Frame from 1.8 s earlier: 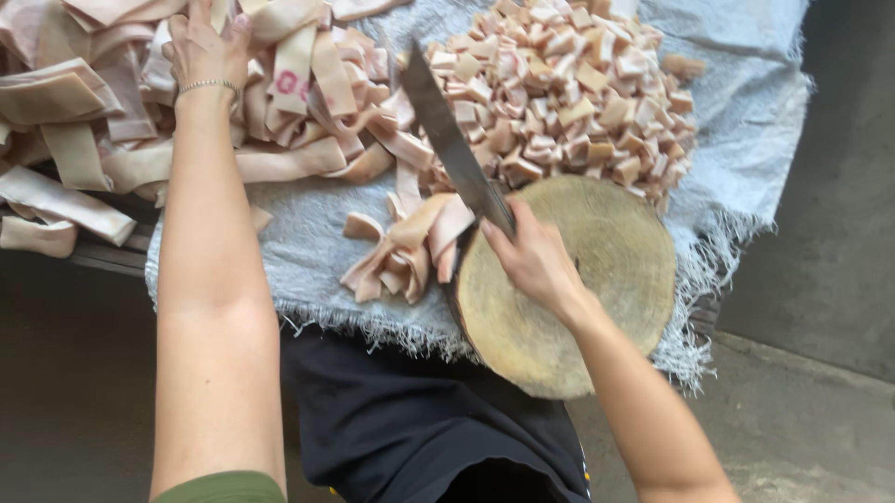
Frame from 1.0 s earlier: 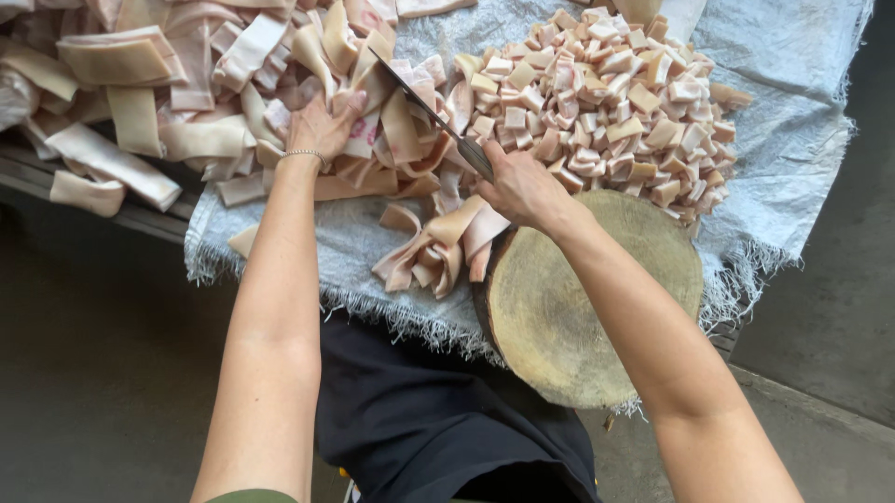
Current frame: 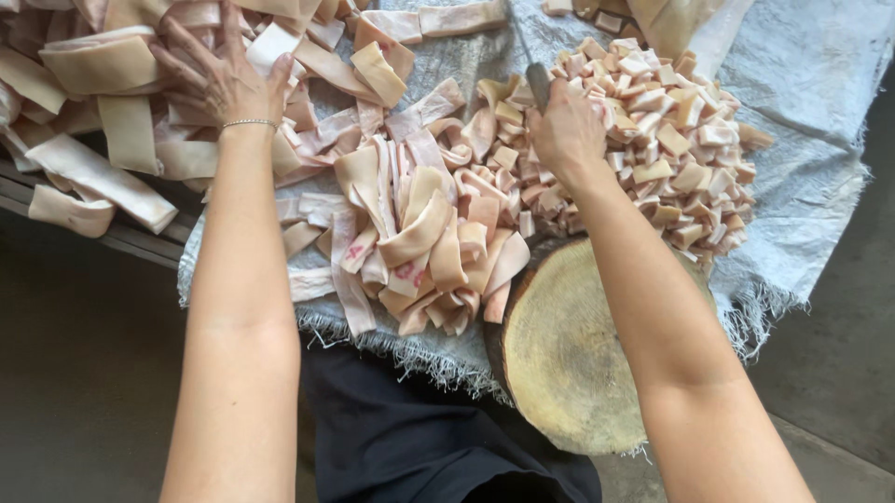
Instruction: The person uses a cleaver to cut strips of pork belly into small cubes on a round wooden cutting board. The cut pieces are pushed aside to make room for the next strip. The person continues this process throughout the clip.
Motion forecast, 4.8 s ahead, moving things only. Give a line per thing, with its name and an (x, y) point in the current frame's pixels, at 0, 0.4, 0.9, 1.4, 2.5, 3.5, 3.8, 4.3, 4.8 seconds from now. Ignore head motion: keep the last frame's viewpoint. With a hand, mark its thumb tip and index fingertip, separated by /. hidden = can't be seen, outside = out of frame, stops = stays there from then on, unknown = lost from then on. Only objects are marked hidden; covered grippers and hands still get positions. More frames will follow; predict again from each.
metal cleaver: (524, 49) (417, 93) (484, 212) (544, 305) (663, 345) (635, 326) (663, 344) (714, 333) (745, 352)
bunch of pale pork strips: (266, 35) (320, 61) (378, 173) (414, 225) (496, 308) stops
pale pork strip: hidden hidden hidden hidden (590, 313) (574, 332) stops
left hand: (291, 62)/(228, 5) (348, 89)/(328, 72) (398, 180)/(391, 182) (461, 276)/(450, 227) (595, 321)/(586, 306) (533, 334)/(524, 315) (529, 336)/(527, 316) (531, 331)/(528, 314) (538, 333)/(532, 314)
right hand: (529, 110)/(551, 98) (473, 165)/(481, 137) (552, 285)/(555, 246) (598, 396)/(608, 353) (640, 421)/(657, 402) (620, 401)/(642, 391) (652, 416)/(645, 404) (666, 414)/(681, 402) (700, 441)/(705, 424)

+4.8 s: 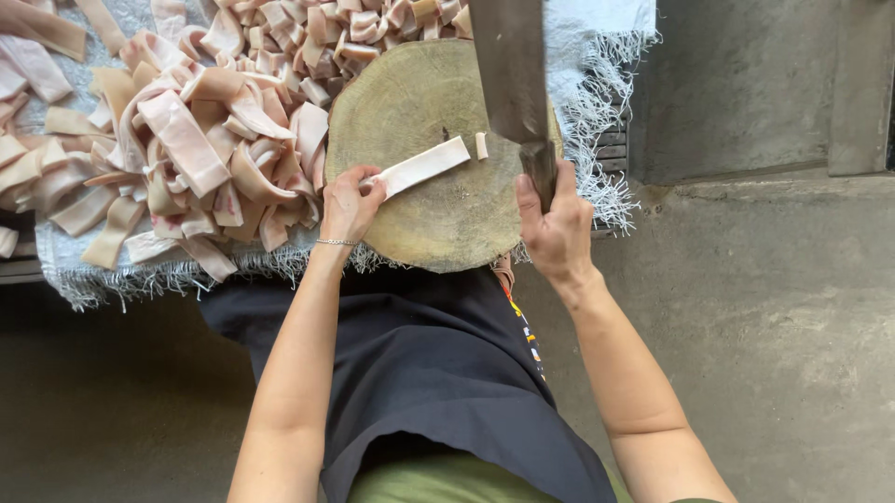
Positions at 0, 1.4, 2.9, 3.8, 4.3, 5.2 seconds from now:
metal cleaver: (516, 81) (435, 128) (462, 123) (461, 133) (431, 139) (454, 85)
pale pork strip: (418, 166) (415, 168) (427, 164) (440, 158) (437, 165) (419, 152)
left hand: (381, 181)/(375, 170) (401, 173)/(391, 166) (422, 162)/(413, 157) (446, 181)/(425, 140) (401, 180)/(387, 145) (417, 172)/(413, 153)
right hand: (522, 186)/(536, 174) (465, 202)/(486, 190) (491, 206)/(505, 199) (486, 220)/(498, 210) (461, 220)/(482, 207) (468, 166)/(480, 158)

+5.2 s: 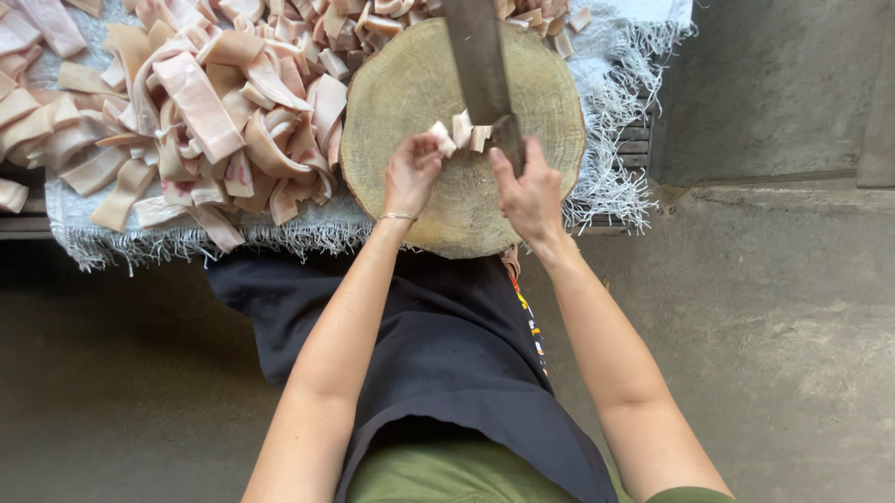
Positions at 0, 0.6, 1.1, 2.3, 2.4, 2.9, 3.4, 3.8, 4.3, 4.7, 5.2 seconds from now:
metal cleaver: (484, 70) (468, 140) (519, 123) (477, 112) (491, 115) (473, 120) (463, 114) (533, 71) (491, 81) (455, 125) (441, 79)
pale pork strip: hidden hidden (292, 74) (438, 150) (433, 153) (451, 153) (445, 152) (450, 148) (460, 153) (462, 158) (452, 158)
left hand: (438, 159)/(434, 140) (339, 121)/(329, 93) (310, 90)/(287, 82) (409, 157)/(403, 144) (407, 160)/(403, 145) (423, 161)/(417, 148) (429, 154)/(422, 140) (437, 153)/(427, 140) (450, 155)/(445, 141) (435, 152)/(433, 137) (449, 163)/(440, 147)
right hand: (493, 154)/(505, 147) (502, 216)/(515, 208) (531, 201)/(546, 204) (501, 195)/(521, 188) (515, 192)/(532, 190) (496, 199)/(516, 191) (490, 194)/(510, 186) (530, 176)/(543, 171) (518, 187)/(533, 173) (494, 205)/(513, 190) (478, 162)/(494, 155)

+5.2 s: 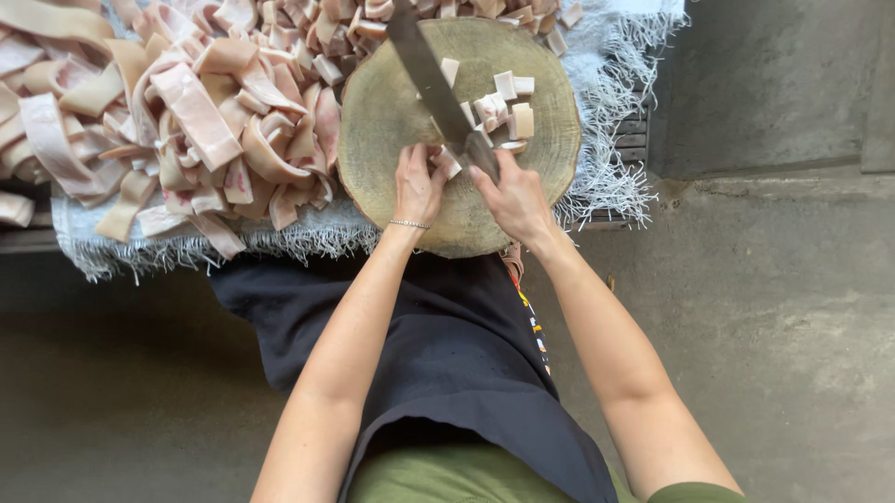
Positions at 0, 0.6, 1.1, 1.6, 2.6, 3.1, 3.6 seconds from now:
metal cleaver: (434, 84) (434, 128) (452, 90) (553, 68) (497, 119) (505, 73) (491, 85)
pale pork strip: (447, 162) (449, 163) (442, 168) (472, 115) hidden hidden hidden
pale pork strip: hidden hidden hidden hidden (398, 137) (428, 152) (424, 157)
left hand: (445, 167)/(436, 151) (408, 165)/(395, 137) (442, 169)/(433, 155) (453, 138)/(458, 94) (383, 147)/(396, 148) (395, 162)/(385, 152) (396, 163)/(395, 152)
right hand: (473, 165)/(489, 158) (476, 207)/(497, 191) (495, 158)/(497, 171) (555, 159)/(555, 170) (515, 201)/(528, 200) (525, 183)/(540, 169) (524, 185)/(538, 177)

